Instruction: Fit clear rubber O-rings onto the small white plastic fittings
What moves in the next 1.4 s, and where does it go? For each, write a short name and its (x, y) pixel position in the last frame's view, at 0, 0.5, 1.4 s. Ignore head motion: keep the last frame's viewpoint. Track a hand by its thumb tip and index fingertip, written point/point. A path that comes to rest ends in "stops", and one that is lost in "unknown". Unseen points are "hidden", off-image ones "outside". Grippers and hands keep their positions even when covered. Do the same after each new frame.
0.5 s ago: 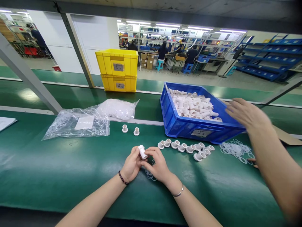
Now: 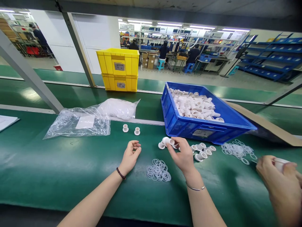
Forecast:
small white plastic fitting: (168, 141) (172, 149) (176, 153)
small white plastic fitting: (137, 131) (137, 131) (136, 144)
right hand: (170, 145)/(171, 139) (173, 150)/(173, 146) (158, 164)/(159, 164)

